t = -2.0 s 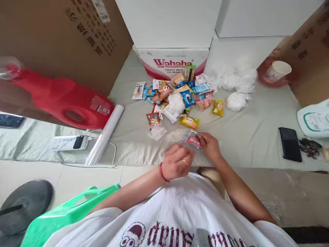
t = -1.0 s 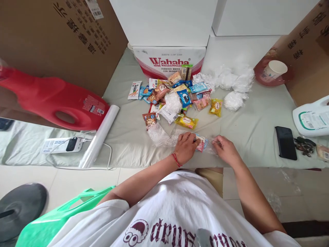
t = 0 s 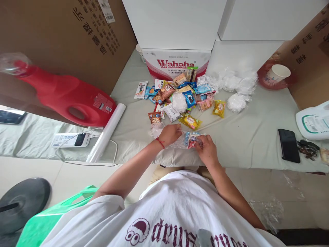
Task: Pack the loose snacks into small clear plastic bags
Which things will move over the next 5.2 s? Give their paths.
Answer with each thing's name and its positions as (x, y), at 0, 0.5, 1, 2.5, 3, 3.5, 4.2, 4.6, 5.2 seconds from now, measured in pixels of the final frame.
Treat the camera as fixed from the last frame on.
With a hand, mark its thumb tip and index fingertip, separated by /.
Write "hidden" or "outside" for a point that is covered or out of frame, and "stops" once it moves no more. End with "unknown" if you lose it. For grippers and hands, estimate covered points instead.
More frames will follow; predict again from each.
blue and red snack bundle in clear plastic: (191, 141) (196, 141) (198, 140) (277, 103) hidden hidden (281, 89) stops
clear plastic sheet: (157, 130) (157, 130) (157, 130) (157, 130) (157, 130) (152, 134) (185, 135) (194, 139) (202, 140)
left hand: (182, 133)/(180, 135) (195, 140)/(199, 141) (202, 154)/(201, 137) (167, 148)/(165, 144) (170, 143)/(175, 139) (148, 138)/(143, 140) (186, 140)/(184, 135) (191, 136)/(189, 139) (190, 128)/(186, 133)
right hand: (197, 142)/(196, 139) (197, 143)/(194, 136) (215, 147)/(212, 134) (292, 93)/(287, 94) unknown

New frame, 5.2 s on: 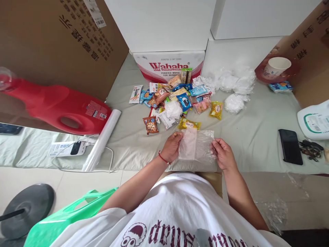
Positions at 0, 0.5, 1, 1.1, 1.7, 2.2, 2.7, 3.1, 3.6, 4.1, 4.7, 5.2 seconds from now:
clear plastic sheet: (197, 145) (201, 149) (206, 148) (205, 148) (216, 152) (218, 151) (208, 146) (210, 154) (204, 155) (202, 144) (204, 147) (191, 147)
crumpled white plastic wad: (174, 110) (174, 110) (174, 110) (174, 110) (174, 110) (174, 110) (174, 110) (174, 110) (186, 109) (228, 101) (228, 85) (228, 85)
left hand: (185, 133)/(181, 137) (189, 143)/(190, 145) (174, 136)/(171, 140) (189, 143)/(185, 146) (203, 149)/(197, 147) (201, 143)/(196, 143) (196, 143)/(190, 137) (192, 153)/(190, 154) (187, 158)/(185, 160) (178, 140)/(178, 141) (177, 149)/(174, 150) (163, 164)/(161, 164)
right hand: (212, 141)/(213, 145) (213, 144)/(214, 148) (222, 145)/(223, 148) (220, 145)/(221, 148) (233, 149)/(233, 151) (238, 152)/(238, 155) (217, 153)/(217, 154) (197, 117)/(192, 103) (189, 110)/(184, 100) (224, 101)/(223, 102) (198, 153)/(196, 153) (178, 156)/(175, 151)

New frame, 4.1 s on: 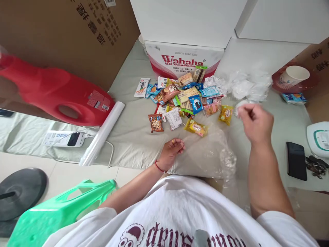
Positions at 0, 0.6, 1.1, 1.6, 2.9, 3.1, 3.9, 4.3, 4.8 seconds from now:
clear plastic sheet: (211, 151) (212, 155) (197, 153) (195, 160) (203, 151) (201, 149) (198, 159) (199, 159) (195, 159)
crumpled white plastic wad: (242, 108) (241, 89) stops
left hand: (186, 143)/(184, 144) (183, 153)/(179, 153) (168, 168)/(166, 167) (178, 137)/(175, 138) (182, 138)/(179, 140) (181, 137)/(179, 139) (180, 133)/(176, 136) (178, 128)/(173, 131) (173, 132)/(169, 129)
right hand: (240, 108)/(238, 109) (204, 158)/(201, 158) (182, 159)/(179, 153) (197, 168)/(191, 165) (209, 142)/(218, 129) (205, 151)/(204, 136) (182, 173)/(180, 175) (191, 177)/(186, 174) (167, 174)/(167, 174)

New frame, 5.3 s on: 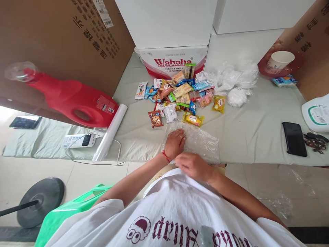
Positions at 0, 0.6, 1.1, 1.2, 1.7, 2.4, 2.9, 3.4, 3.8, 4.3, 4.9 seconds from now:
brown snack packet: (156, 119) (156, 119) (156, 119) (156, 119) (153, 120) (214, 125) (192, 131) (189, 136) (185, 137) stops
pink snack packet with red ends: (195, 95) (195, 95) (195, 95) (195, 95) (195, 95) (195, 95) (195, 95) (195, 95) (195, 95) (194, 95) (199, 102)
left hand: (184, 138)/(187, 136) (184, 145)/(185, 134) (183, 144)/(185, 134) (183, 144)/(184, 134) (187, 145)/(188, 138) (189, 140)/(190, 130) (178, 143)/(180, 133) (176, 153)/(174, 138) (168, 148)/(170, 138) stops
right hand: (178, 163)/(175, 165) (215, 116)/(215, 117) (212, 119)/(214, 121) (216, 110)/(218, 111) (158, 121)/(151, 120) (215, 126)/(214, 123) (190, 135)/(189, 129) (190, 142)/(186, 133) (194, 122)/(196, 131) (196, 101)/(194, 92) (205, 107)/(199, 101)

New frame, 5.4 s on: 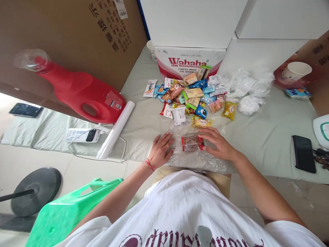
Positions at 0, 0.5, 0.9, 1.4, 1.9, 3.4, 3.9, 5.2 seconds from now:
clear plastic sheet: (198, 148) (199, 148) (201, 149) (201, 151) (201, 153) (198, 143) (188, 138) (203, 142)
brown snack packet: (193, 145) (197, 145) (200, 144) (200, 144) (197, 143) (200, 144) (195, 140) (200, 142)
pink snack packet with red ends: (192, 143) (198, 143) (201, 142) (201, 143) (199, 141) (201, 143) (195, 139) (202, 142)
left hand: (173, 149)/(175, 140) (189, 150)/(194, 138) (197, 148)/(202, 135) (196, 148)/(199, 144) (182, 152)/(190, 148) (196, 145)/(197, 149) (175, 132)/(176, 131) (194, 145)/(200, 143)
right hand: (203, 149)/(196, 136) (199, 124)/(198, 115) (198, 123)/(197, 119) (201, 134)/(197, 135) (201, 153)/(196, 157) (207, 139)/(204, 140) (204, 139)/(203, 141) (216, 139)/(215, 140)

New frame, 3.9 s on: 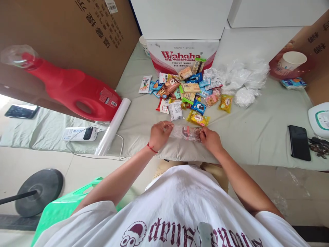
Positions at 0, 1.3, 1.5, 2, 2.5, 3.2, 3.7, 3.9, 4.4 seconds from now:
clear plastic sheet: (185, 133) (200, 136) (198, 136) (185, 135) (178, 134) (191, 131) (181, 131) (178, 130) (190, 130)
brown snack packet: (192, 134) (196, 136) (196, 136) (185, 135) (180, 135) (191, 131) (182, 131) (179, 130) (190, 125)
pink snack packet with red ends: (192, 132) (198, 136) (198, 136) (186, 135) (181, 135) (192, 130) (181, 131) (178, 130) (190, 136)
left hand: (171, 126)/(172, 126) (191, 139)/(197, 137) (191, 138)/(197, 137) (183, 137)/(185, 131) (175, 133)/(171, 137) (186, 132)/(192, 128) (184, 119)/(178, 114) (166, 115)/(166, 112) (184, 129)/(187, 128)
right hand: (201, 133)/(200, 135) (212, 132)/(212, 133) (209, 131)/(212, 134) (188, 131)/(186, 131) (184, 135)/(181, 134) (198, 139)/(192, 134) (185, 139)/(181, 129) (184, 138)/(180, 128) (195, 126)/(188, 127)

